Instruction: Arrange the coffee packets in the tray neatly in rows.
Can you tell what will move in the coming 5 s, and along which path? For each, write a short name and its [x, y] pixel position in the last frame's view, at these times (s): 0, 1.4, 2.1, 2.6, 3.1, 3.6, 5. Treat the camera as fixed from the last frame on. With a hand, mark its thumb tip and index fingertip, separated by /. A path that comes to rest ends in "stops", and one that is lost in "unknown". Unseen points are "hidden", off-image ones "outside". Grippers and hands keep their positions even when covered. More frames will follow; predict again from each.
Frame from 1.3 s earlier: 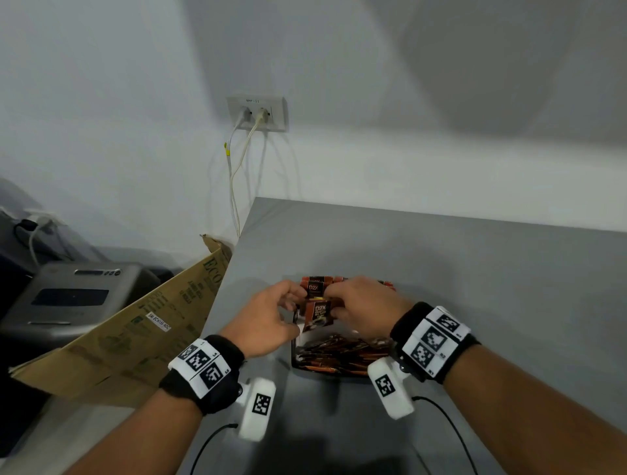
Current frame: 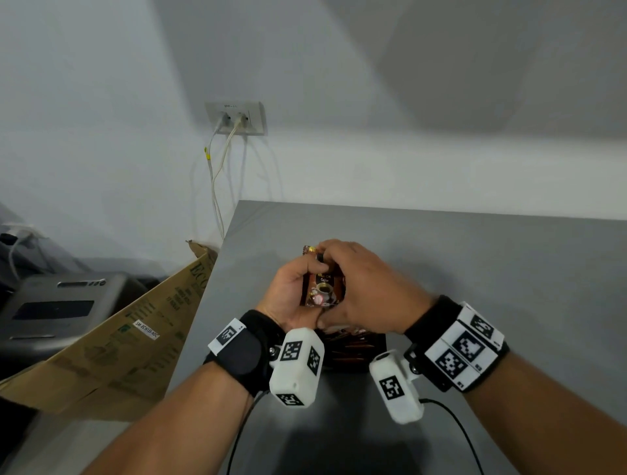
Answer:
bunch of red-brown coffee packets: [322, 284] [330, 270] [346, 260] [328, 271] [310, 253] [335, 252] [351, 252]
left hand: [328, 268]/[344, 259] [330, 274]/[325, 247] [329, 266]/[326, 245] [300, 233]/[331, 252] [318, 260]/[310, 237] [332, 261]/[328, 241] [337, 254]/[334, 238]
right hand: [318, 324]/[319, 266] [336, 262]/[333, 247] [345, 249]/[336, 243] [331, 262]/[331, 264] [350, 258]/[342, 251] [341, 239]/[329, 236] [361, 239]/[348, 238]

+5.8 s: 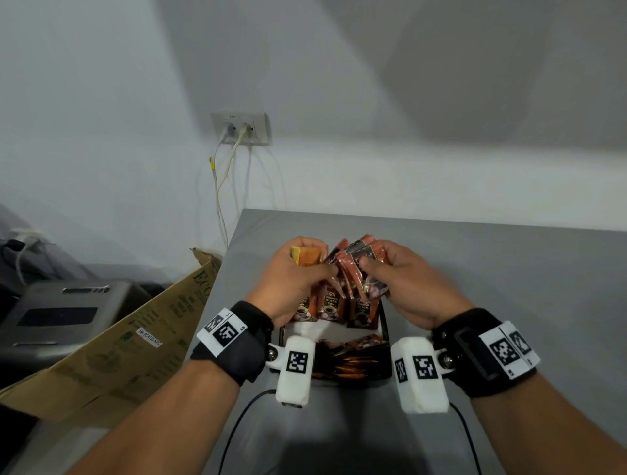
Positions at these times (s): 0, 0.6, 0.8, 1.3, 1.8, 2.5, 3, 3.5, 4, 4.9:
bunch of red-brown coffee packets: [351, 267] [383, 250] [383, 251] [358, 258] [337, 272] [333, 266] [288, 266] [290, 275] [295, 282] [276, 280]
left hand: [333, 273]/[327, 252] [317, 251]/[326, 245] [326, 267]/[342, 249] [340, 249]/[354, 246] [343, 264]/[358, 254] [348, 285]/[346, 248] [310, 265]/[304, 250] [311, 280]/[308, 265] [310, 299]/[312, 271] [295, 286]/[289, 270]
right hand: [359, 259]/[349, 258] [388, 238]/[375, 235] [388, 240]/[375, 234] [363, 244]/[350, 240] [332, 290]/[346, 216] [352, 270]/[344, 252] [376, 296]/[367, 301] [375, 300]/[364, 298] [372, 298]/[362, 294] [344, 298]/[335, 299]

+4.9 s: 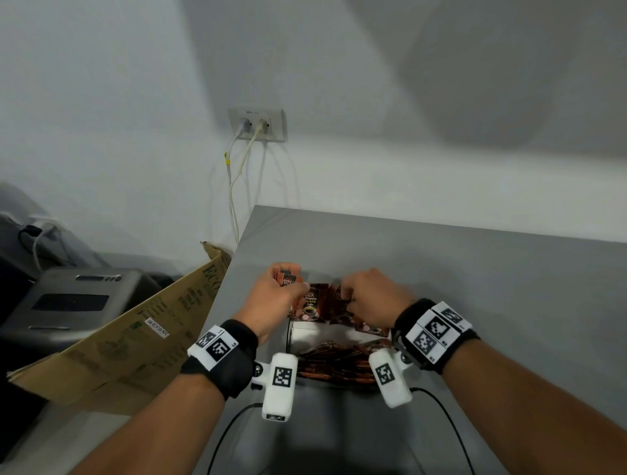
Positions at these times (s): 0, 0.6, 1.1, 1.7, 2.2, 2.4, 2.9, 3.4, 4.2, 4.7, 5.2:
bunch of red-brown coffee packets: [286, 279] [288, 284] [296, 285] [256, 273] [262, 280] [264, 281] [297, 270] [264, 280] [281, 280] [280, 272] [283, 282]
left hand: [305, 286]/[300, 270] [307, 292]/[303, 277] [303, 304]/[309, 288] [274, 281]/[269, 267] [279, 289]/[276, 276] [279, 291]/[280, 278] [315, 285]/[309, 265] [282, 289]/[279, 277] [289, 291]/[296, 273] [293, 281]/[294, 270] [294, 288]/[296, 282]
right hand: [354, 301]/[345, 301] [352, 297]/[336, 298] [346, 285]/[337, 280] [328, 293]/[320, 299] [327, 291]/[321, 296] [326, 291]/[318, 296] [321, 268]/[318, 266] [328, 303]/[319, 309] [315, 281]/[313, 275] [364, 293]/[354, 297] [356, 302]/[347, 304]

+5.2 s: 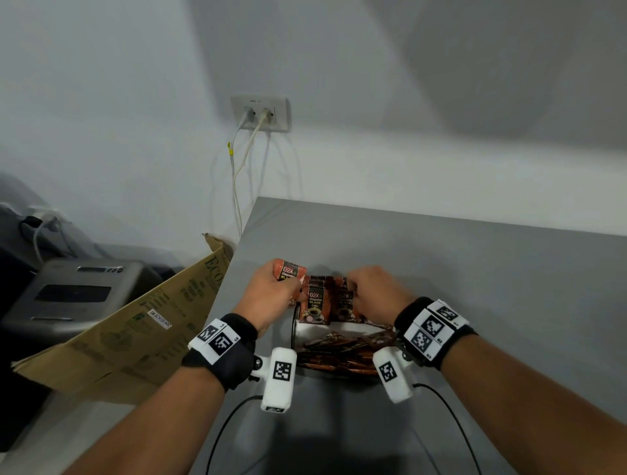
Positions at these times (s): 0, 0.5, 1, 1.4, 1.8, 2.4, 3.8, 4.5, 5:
bunch of red-brown coffee packets: hidden hidden hidden hidden hidden hidden [356, 330] [346, 301] [349, 303]
red-brown coffee packet: hidden hidden [376, 283] [376, 311] [378, 310] [379, 308] hidden hidden hidden
left hand: [299, 280]/[301, 273] [310, 284]/[310, 278] [329, 285]/[325, 277] [317, 296]/[317, 293] [317, 300]/[318, 296] [319, 305]/[320, 300] [329, 327]/[355, 324] [321, 303]/[319, 276] [348, 290]/[370, 283]
right hand: [361, 294]/[353, 296] [353, 295]/[351, 286] [387, 276]/[382, 275] [387, 294]/[381, 295] [390, 303]/[383, 300] [389, 320]/[381, 306] [388, 330]/[371, 331] [393, 318]/[370, 313] [369, 290]/[347, 268]

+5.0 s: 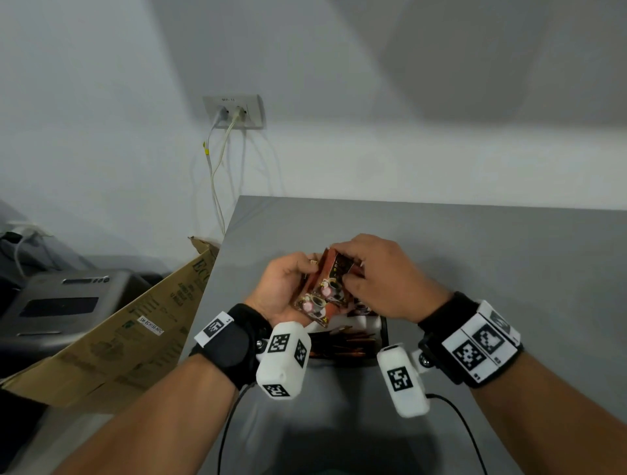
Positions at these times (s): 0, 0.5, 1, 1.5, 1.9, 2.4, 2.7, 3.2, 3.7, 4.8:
bunch of red-brown coffee packets: [326, 288] [329, 284] [329, 268] [339, 267] [335, 267] [338, 247] [335, 254] [337, 257] [370, 239] [366, 234]
orange-backed coffee packet: hidden hidden hidden hidden hidden hidden hidden [290, 246] [312, 252] [313, 266]
left hand: [323, 274]/[344, 266] [334, 276]/[344, 260] [342, 270]/[335, 240] [330, 263]/[328, 242] [330, 247]/[337, 248] [316, 250]/[303, 222] [318, 249]/[318, 226] [325, 256]/[321, 235] [315, 250]/[317, 241] [312, 260]/[315, 247]
right hand: [346, 274]/[323, 255] [326, 310]/[311, 252] [339, 255]/[335, 256] [352, 263]/[344, 247] [346, 259]/[342, 257] [367, 240]/[360, 222] [354, 246]/[343, 243] [346, 252]/[337, 243] [372, 238]/[361, 227] [371, 232]/[360, 227]

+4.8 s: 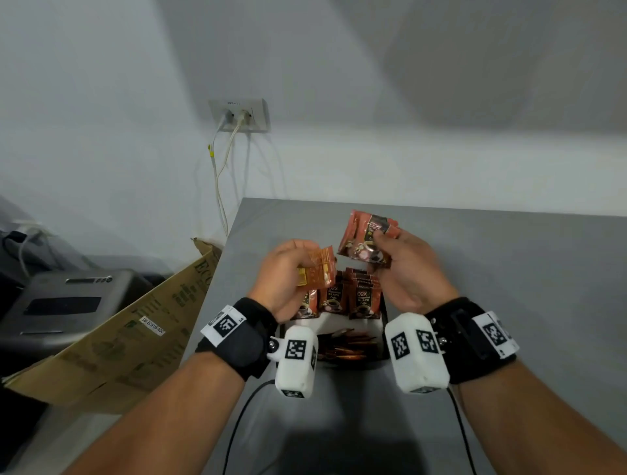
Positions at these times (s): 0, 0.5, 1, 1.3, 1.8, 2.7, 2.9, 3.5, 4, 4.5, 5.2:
bunch of red-brown coffee packets: [368, 238] [368, 249] [355, 247] [346, 243] [332, 261] [321, 255] [307, 254] [294, 272] [305, 282] [275, 265] [284, 272]
orange-backed coffee packet: [316, 268] [314, 239] [316, 237] hidden hidden hidden hidden hidden hidden hidden hidden
red-brown coffee packet: hidden hidden hidden hidden hidden hidden [348, 254] [364, 304] [364, 304] [362, 315] hidden
left hand: [315, 263]/[318, 250] [311, 241]/[318, 234] [317, 250]/[318, 254] [337, 253]/[318, 229] [337, 275]/[355, 255] [340, 267]/[336, 234] [336, 262]/[326, 236] [309, 277]/[310, 259] [310, 289]/[319, 268] [293, 270]/[288, 257] [298, 285]/[301, 272]
right hand: [374, 236]/[363, 230] [373, 243]/[359, 238] [359, 241]/[349, 233] [352, 242]/[341, 233] [338, 263]/[316, 248] [335, 250]/[328, 227] [360, 248]/[355, 241] [375, 294]/[363, 292] [363, 283]/[362, 279] [340, 285]/[332, 285] [345, 287]/[331, 290]

